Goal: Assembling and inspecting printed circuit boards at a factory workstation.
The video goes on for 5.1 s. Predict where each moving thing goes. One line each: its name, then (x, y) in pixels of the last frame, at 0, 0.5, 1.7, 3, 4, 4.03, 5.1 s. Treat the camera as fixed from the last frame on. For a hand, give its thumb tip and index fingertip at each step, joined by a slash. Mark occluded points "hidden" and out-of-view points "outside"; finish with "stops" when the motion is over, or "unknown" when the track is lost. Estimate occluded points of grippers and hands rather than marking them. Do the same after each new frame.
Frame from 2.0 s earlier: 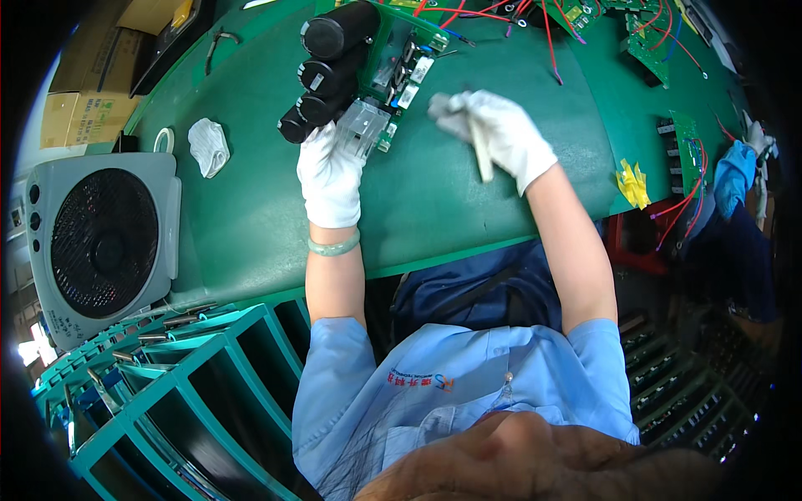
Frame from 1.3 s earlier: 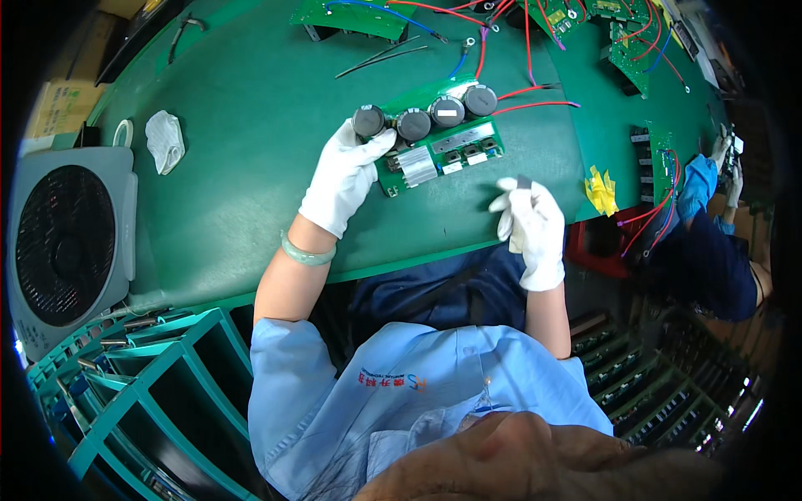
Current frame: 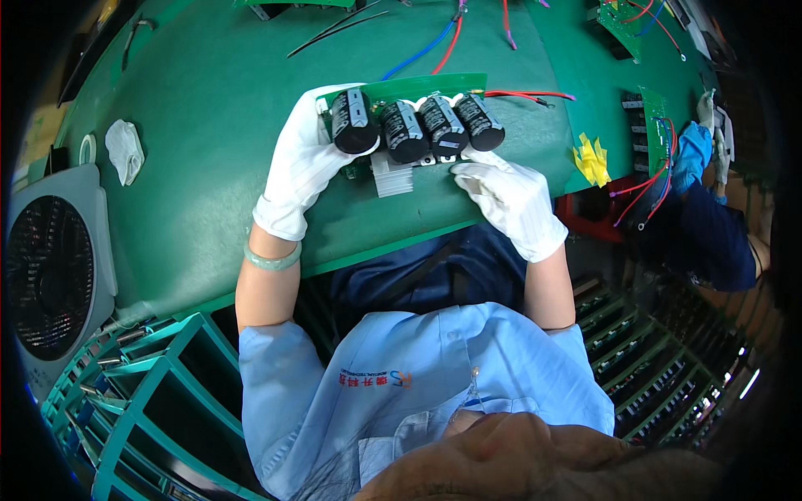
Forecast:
green circuit board with capacitors and wires: (407, 127) (408, 126) (414, 133) (421, 168) (442, 173) (450, 175) (636, 119)
flat metal tweezers: (466, 163) (567, 168) (494, 161) (458, 284) (442, 170) (448, 170) (640, 145)
left hand: (377, 139)/(359, 94) (382, 133)/(364, 91) (381, 147)/(364, 97) (328, 192)/(338, 159) (342, 139)/(348, 80) (338, 132)/(342, 77) (360, 137)/(368, 100)
right hand: (470, 186)/(470, 175) (542, 155)/(532, 136) (497, 175)/(507, 157) (455, 275)/(441, 239) (463, 175)/(483, 173) (469, 177)/(490, 176) (637, 141)/(639, 149)

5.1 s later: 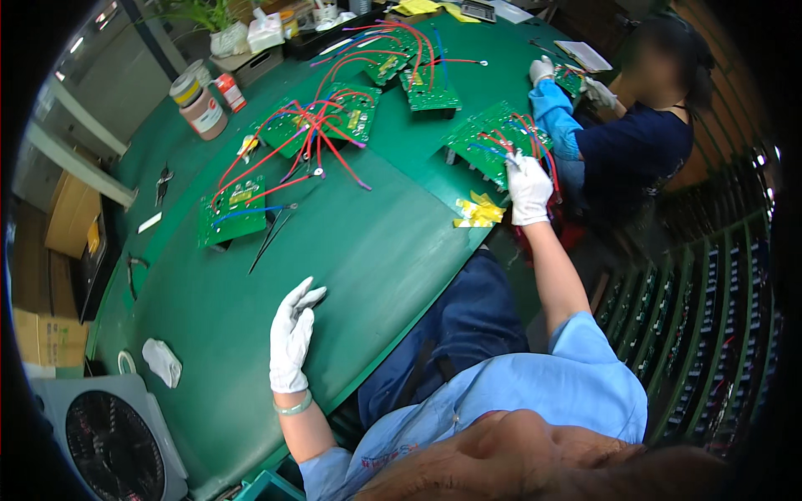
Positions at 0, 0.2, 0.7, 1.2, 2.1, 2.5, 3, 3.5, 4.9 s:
green circuit board with capacitors and wires: (233, 210) (233, 210) (233, 210) (254, 191) (320, 289) (336, 310) (362, 329) (362, 332) (346, 332)
flat metal tweezers: (513, 160) (518, 167) (474, 200) (416, 243) (450, 260) (447, 286) (464, 323) (415, 311) (494, 229)
left hand: (313, 307)/(308, 281) (313, 303)/(308, 278) (249, 273)/(226, 258) (236, 198)/(217, 166) (280, 256)/(282, 251) (328, 345)/(288, 286) (347, 363)/(325, 297) (353, 365)/(329, 297) (322, 333)/(298, 279)
right hand: (508, 160)/(515, 164) (515, 163)/(522, 171) (532, 180)/(542, 165) (417, 248)/(412, 243) (438, 254)/(431, 245) (430, 284)/(417, 272) (444, 338)/(417, 309) (415, 319)/(397, 302) (476, 227)/(459, 208)

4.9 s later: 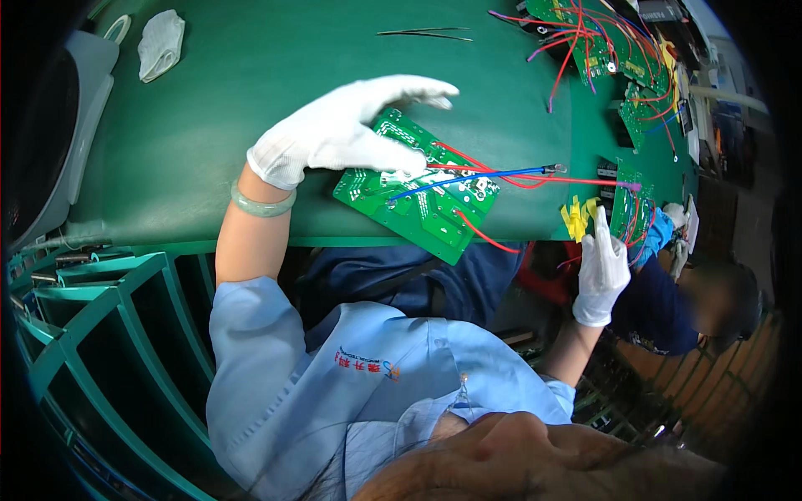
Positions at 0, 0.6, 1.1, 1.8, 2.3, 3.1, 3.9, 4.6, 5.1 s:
green circuit board with capacitors and wires: (420, 188) (415, 189) (421, 189) (440, 172) (437, 177) (430, 175) (427, 155) (433, 153) (436, 153)
flat metal tweezers: (598, 254) (535, 312) (494, 246) (502, 222) (496, 223) (487, 225) (498, 220) (502, 218) (511, 213)
left hand: (414, 171)/(444, 97) (390, 110)/(397, 116) (397, 108)/(410, 126) (392, 104)/(407, 115) (387, 98)/(401, 116) (377, 103)/(393, 116) (381, 86)/(388, 93) (378, 114)/(394, 65) (393, 217)/(424, 98)
right hand: (585, 235)/(599, 215) (495, 300)/(500, 290) (465, 233)/(481, 212) (480, 213)/(496, 186) (475, 217)/(490, 189) (470, 212)/(484, 186) (476, 211)/(489, 180) (483, 212)/(493, 183) (488, 212)/(505, 181)

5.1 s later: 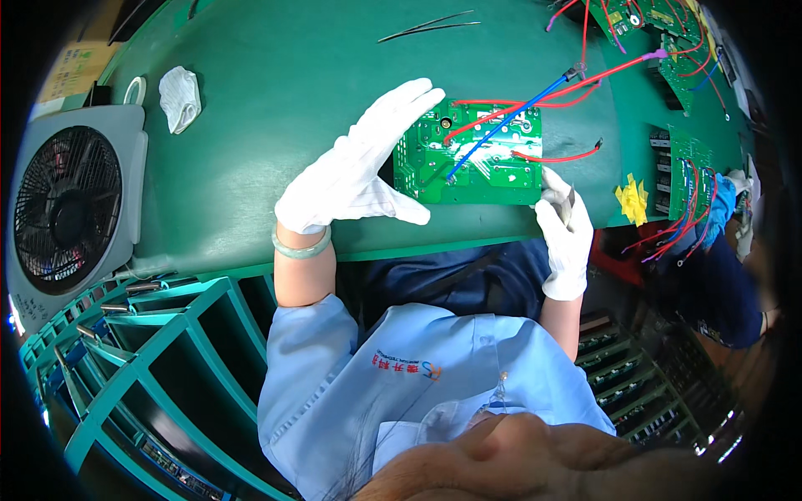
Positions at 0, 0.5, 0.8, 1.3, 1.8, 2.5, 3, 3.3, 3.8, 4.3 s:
green circuit board with capacitors and wires: (469, 153) (482, 168) (484, 175) (486, 180) (485, 180) (486, 180) (491, 167) (482, 151) (482, 145) (458, 171)
flat metal tweezers: (560, 203) (580, 206) (578, 219) (575, 226) (564, 241) (564, 237) (585, 181) (576, 153) (563, 133) (563, 130)
left hand: (429, 227)/(437, 101) (438, 233)/(462, 113) (441, 240)/(464, 118) (441, 246)/(461, 117) (439, 255)/(456, 114) (434, 260)/(459, 114) (442, 174)/(445, 115) (413, 113)/(421, 112) (408, 99)/(418, 110) (401, 99)/(413, 104)
right hand: (535, 206)/(550, 168) (548, 208)/(556, 176) (548, 220)/(559, 182) (544, 229)/(557, 189) (538, 230)/(551, 218) (539, 223)/(551, 204) (560, 167)/(563, 149) (551, 143)/(555, 141) (550, 126)/(538, 125) (528, 165)/(522, 154)

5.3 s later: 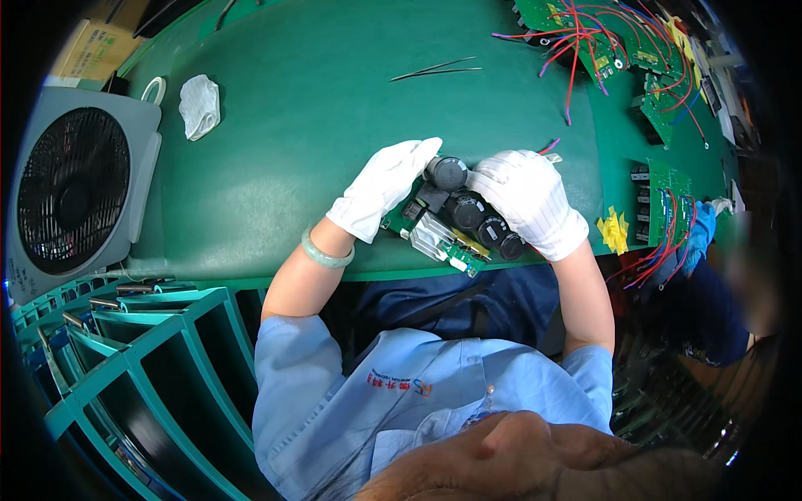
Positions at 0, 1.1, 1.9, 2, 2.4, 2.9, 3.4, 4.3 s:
green circuit board with capacitors and wires: (454, 215) (456, 215) (454, 210) (453, 209) (454, 211) (452, 212) (453, 211) (450, 190)
flat metal tweezers: (549, 159) (481, 170) (529, 178) (542, 177) (581, 198) (568, 200) (561, 199) (485, 296)
left hand: (434, 146)/(437, 160) (436, 143)/(436, 164) (422, 129)/(435, 157) (405, 117)/(435, 160) (398, 120)/(437, 165) (394, 124)/(432, 173) (442, 174)/(438, 145) (426, 132)/(413, 127)
right hand: (489, 196)/(476, 180) (498, 194)/(479, 174) (517, 175)/(508, 157) (528, 176)/(523, 150) (563, 194)/(570, 172) (546, 194)/(550, 175) (539, 196)/(545, 175) (477, 296)/(473, 271)

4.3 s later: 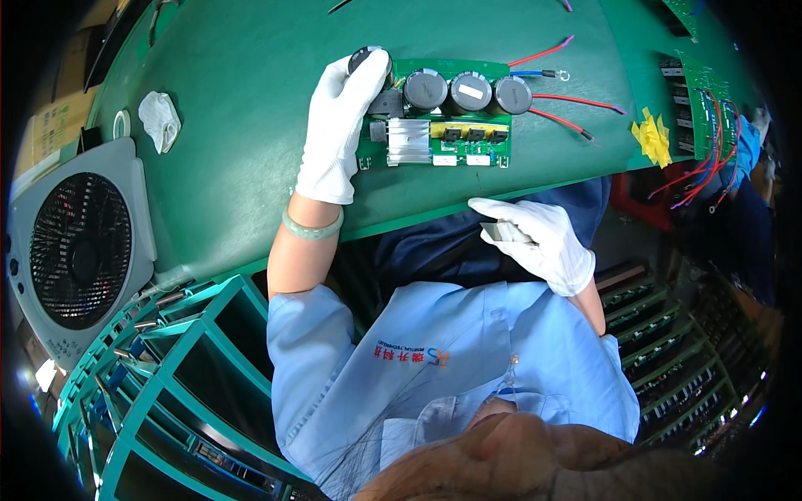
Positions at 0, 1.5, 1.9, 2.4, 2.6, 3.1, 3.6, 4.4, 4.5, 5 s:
flat metal tweezers: (504, 232) (512, 217) (511, 177) (498, 161) (499, 161) (513, 158) stops
left hand: (379, 56)/(373, 55) (383, 72)/(373, 51) (386, 72)/(375, 48) (390, 70)/(375, 49) (387, 66)/(379, 50) (389, 68)/(376, 48) (394, 77)/(375, 44) stops
right hand: (495, 232)/(485, 204) (498, 231)/(498, 192) (520, 181)/(516, 145) (535, 178)/(514, 148) (532, 177)/(513, 145) (537, 179)/(523, 143) (530, 174)/(525, 141) stops

